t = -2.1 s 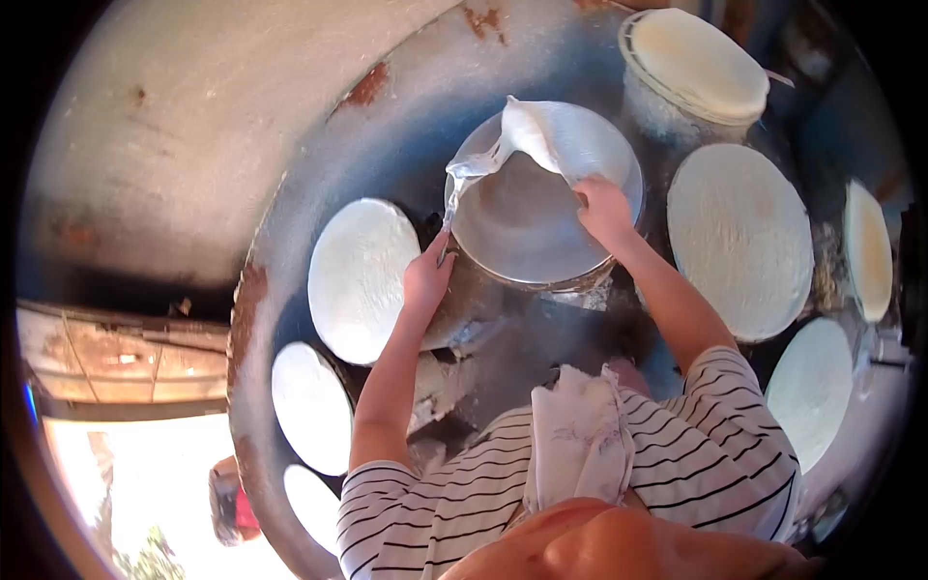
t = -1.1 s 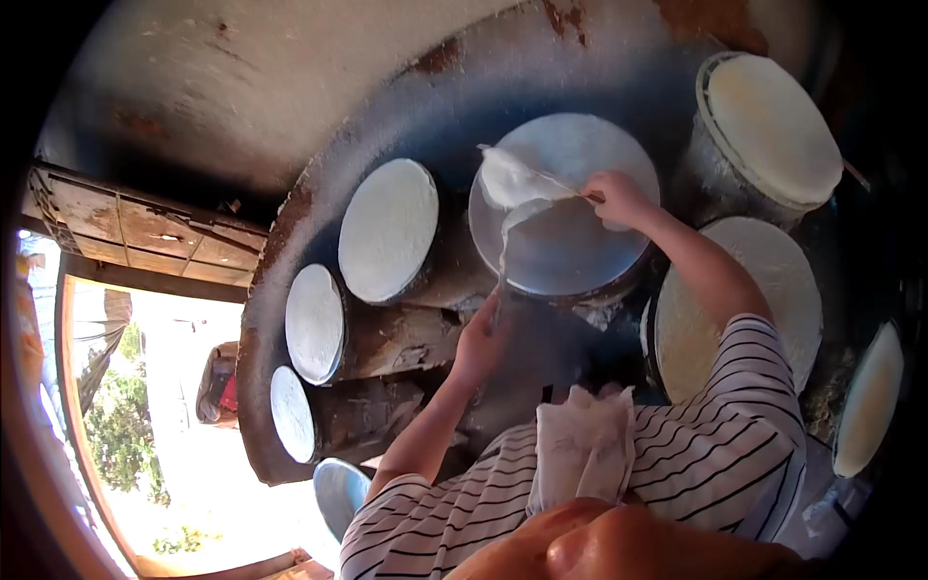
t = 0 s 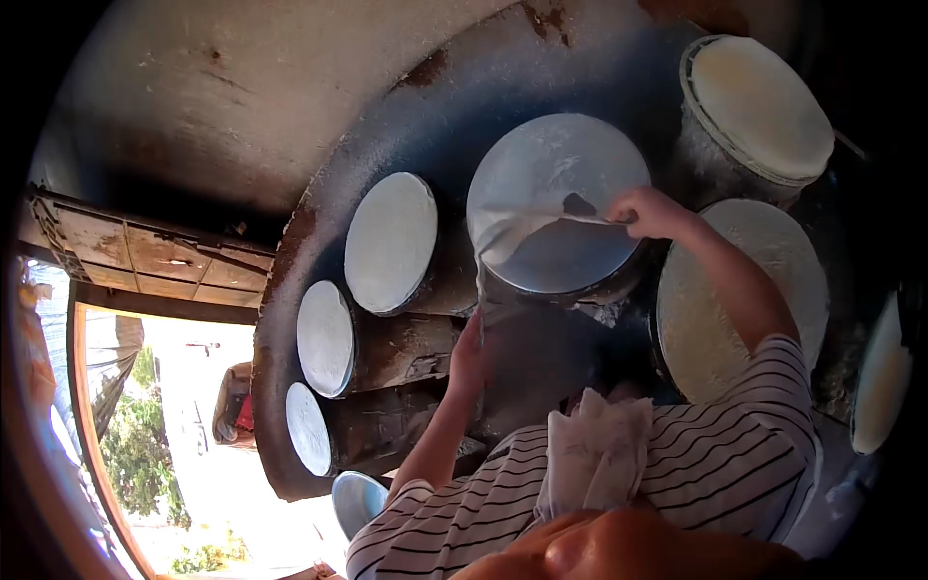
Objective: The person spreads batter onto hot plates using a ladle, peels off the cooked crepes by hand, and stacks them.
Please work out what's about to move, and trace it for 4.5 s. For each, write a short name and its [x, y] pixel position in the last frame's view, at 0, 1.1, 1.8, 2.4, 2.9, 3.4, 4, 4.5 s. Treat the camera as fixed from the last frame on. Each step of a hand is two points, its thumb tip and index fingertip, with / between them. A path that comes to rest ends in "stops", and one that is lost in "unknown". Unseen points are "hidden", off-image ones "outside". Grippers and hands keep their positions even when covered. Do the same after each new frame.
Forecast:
metal ladle: [481, 284] [250, 397] [339, 383] [486, 323] [462, 267] [467, 333] [375, 490] [379, 552]
long wooden spatula: [566, 217] [519, 288] [560, 298] [637, 257] [590, 247] [556, 260] [552, 323] [773, 369]
left hand: [490, 331]/[476, 301] [337, 358]/[330, 321] [423, 337]/[420, 292] [512, 294]/[516, 248] [515, 212]/[506, 227] [511, 269]/[503, 281] [400, 368]/[398, 388] [350, 461]/[353, 479]
right hand: [633, 229]/[613, 217] [507, 308]/[522, 296] [555, 342]/[558, 329] [637, 309]/[643, 288] [625, 306]/[629, 292] [572, 295]/[583, 277] [589, 379]/[593, 360] [768, 418]/[778, 402]

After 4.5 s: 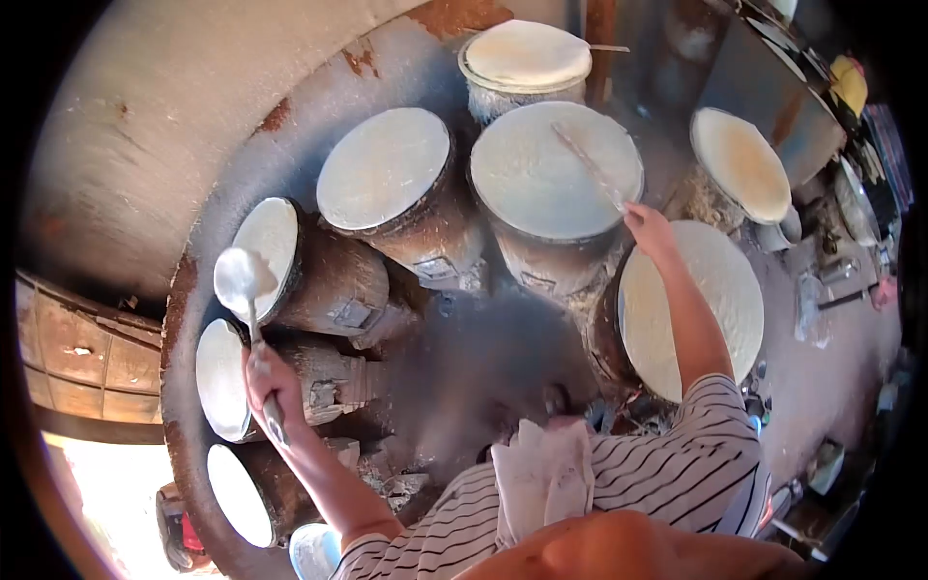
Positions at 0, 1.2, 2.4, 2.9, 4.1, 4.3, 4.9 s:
metal ladle: [255, 331] [333, 542] [222, 491] hidden hidden hidden hidden
long wooden spatula: [597, 174] [328, 273] [195, 326] [210, 288] [237, 187] [220, 206] [182, 272]
thin round crepe: [222, 377] [222, 377] [199, 369] [213, 370] [258, 253] [271, 262] [231, 261]
thin round crepe: [268, 249] [268, 249] [268, 249] [268, 249] hidden hidden [245, 283]
left hand: [238, 347]/[245, 371] [335, 547]/[344, 540] [179, 399]/[176, 394] [222, 422]/[219, 419] [236, 297]/[232, 282] [226, 281]/[221, 273] [197, 302]/[198, 298]
right hand: [627, 211]/[627, 198] [383, 301]/[378, 282] [228, 359]/[233, 354] [229, 330]/[237, 327] [256, 201]/[262, 195] [253, 202]/[258, 196] [225, 243]/[223, 236]

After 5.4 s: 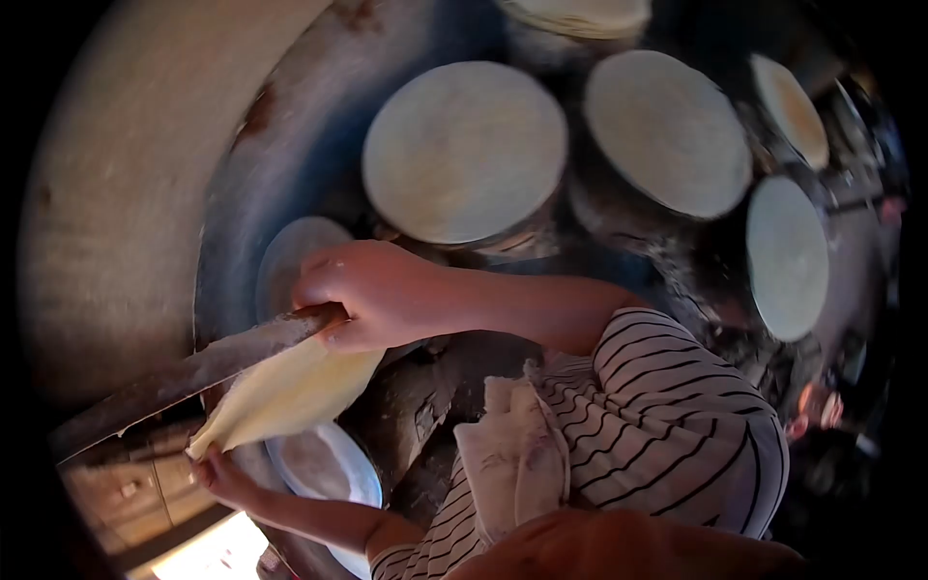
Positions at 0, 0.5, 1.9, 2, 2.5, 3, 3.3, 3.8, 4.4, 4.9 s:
long wooden spatula: [210, 365] [788, 75] [843, 136] [856, 153] hidden [852, 142] [855, 156] [847, 252] [851, 241] [745, 161]
thin round crepe: [290, 384] [662, 135] [748, 195] [742, 171] [833, 107] [791, 113] stops
thin round crepe: [667, 133] hidden [755, 210] [758, 173] hidden hidden hidden hidden hidden hidden
dark wiping pad: hidden hidden hidden hidden hidden hidden hidden hidden [810, 396] [756, 201]
left hand: [208, 438]/[201, 429] [651, 52]/[641, 51] [781, 98]/[788, 89] [780, 60]/[783, 51] [827, 67]/[831, 67] [805, 185]/[790, 207] [811, 188]/[790, 197] [802, 348]/[797, 338] [816, 324]/[822, 314] [736, 264]/[739, 245]
right hand: [340, 331]/[320, 309] [780, 161]/[786, 157] [808, 173]/[820, 175] [826, 180]/[839, 185] [873, 153]/[876, 151] [830, 162]/[829, 154] [839, 169]/[836, 165] [817, 325]/[816, 314] [808, 397]/[806, 398] [757, 215]/[768, 204]

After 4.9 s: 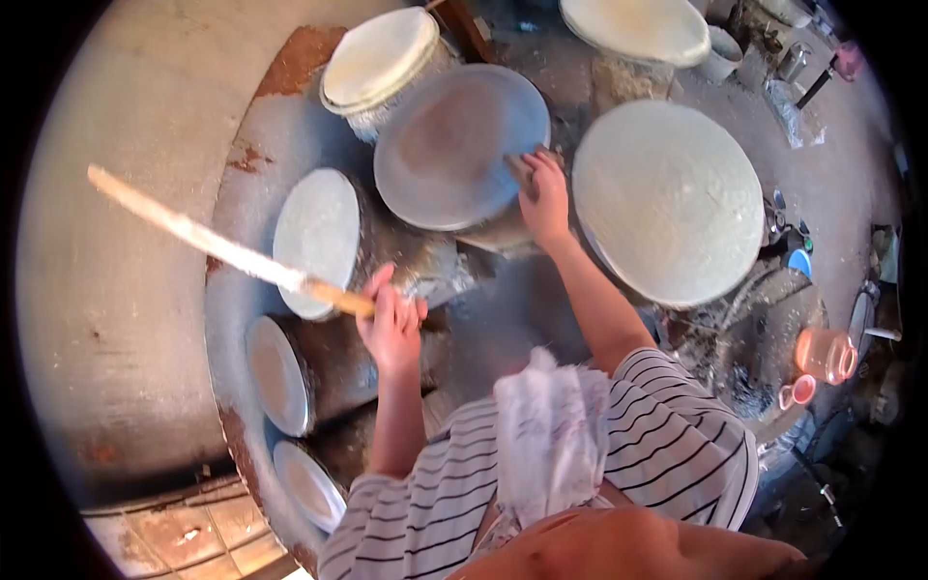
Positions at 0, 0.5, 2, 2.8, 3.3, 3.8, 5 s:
long wooden spatula: [246, 258] [231, 301] [271, 544] outside outside [295, 565] [330, 468]
dark wiping pad: [521, 173] [411, 85] [255, 404] [287, 464] [316, 528] [358, 434] hidden
left hand: [380, 287]/[384, 267] [315, 305]/[314, 293] [292, 506]/[289, 503] [331, 566]/[326, 563] outside [337, 548]/[332, 542] [447, 505]/[446, 494]
right hand: [537, 184]/[538, 166] [408, 95]/[412, 89] [254, 405]/[253, 400] [289, 470]/[288, 464] [331, 534]/[329, 532] [349, 420]/[346, 419] [397, 507]/[393, 506]

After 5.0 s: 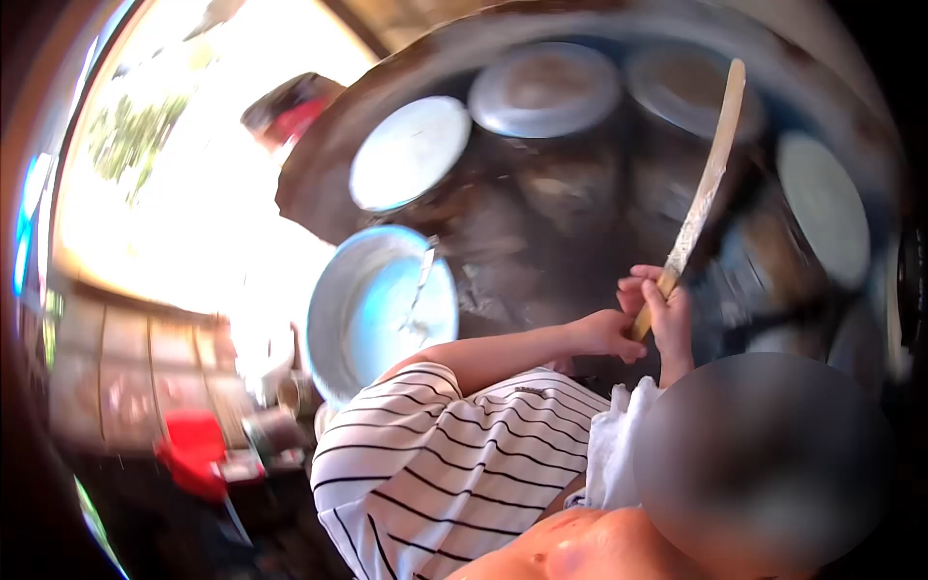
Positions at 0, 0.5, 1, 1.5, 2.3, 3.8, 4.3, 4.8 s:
long wooden spatula: [702, 200] [494, 93] [385, 97] [356, 92] [392, 77] [830, 128] hidden hidden
thin round crepe: [409, 152] [409, 152] [407, 152] [400, 144] [406, 148] [728, 110] hidden hidden
left hand: [634, 351]/[631, 337] [391, 195]/[389, 193] [370, 186]/[370, 187] [353, 161]/[335, 159] [354, 169]/[340, 173] [704, 42]/[704, 42] unknown
right hand: [642, 282]/[635, 270] [531, 95]/[531, 87] [422, 101]/[425, 95] [399, 89]/[402, 83] [412, 92]/[418, 87] [803, 200]/[817, 217] unknown

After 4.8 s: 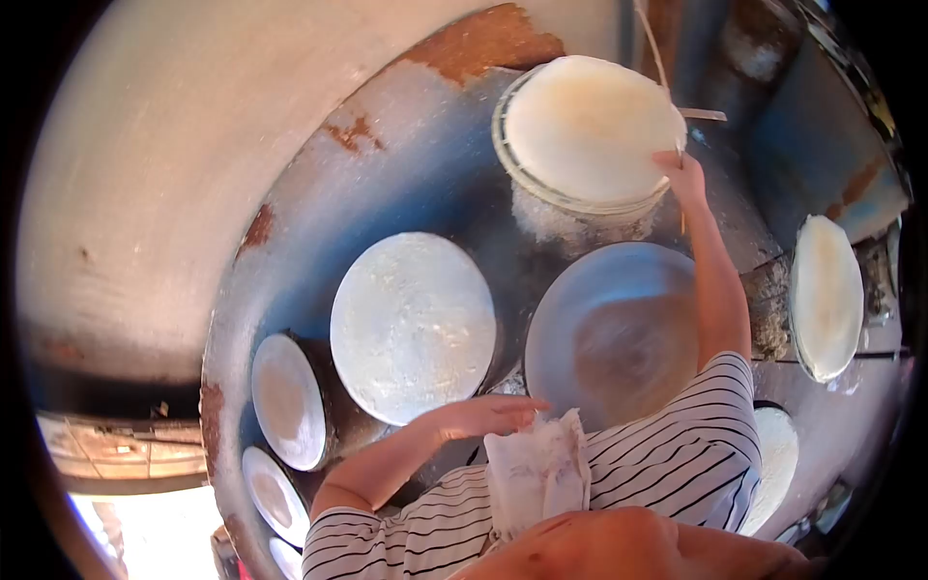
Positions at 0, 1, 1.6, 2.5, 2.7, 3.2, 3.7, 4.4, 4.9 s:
metal ladle: hidden outside outside outside outside outside outside [235, 486] [239, 426]
long wooden spatula: [664, 84] [336, 540] outside outside outside outside outside [322, 432] [305, 403]
left hand: [537, 418]/[547, 411] outside outside outside outside outside outside [250, 454]/[252, 460] [265, 410]/[261, 394]
right hand: [660, 162]/[659, 158] [355, 544]/[352, 542] outside outside outside outside outside [351, 468]/[349, 447] [334, 442]/[326, 431]

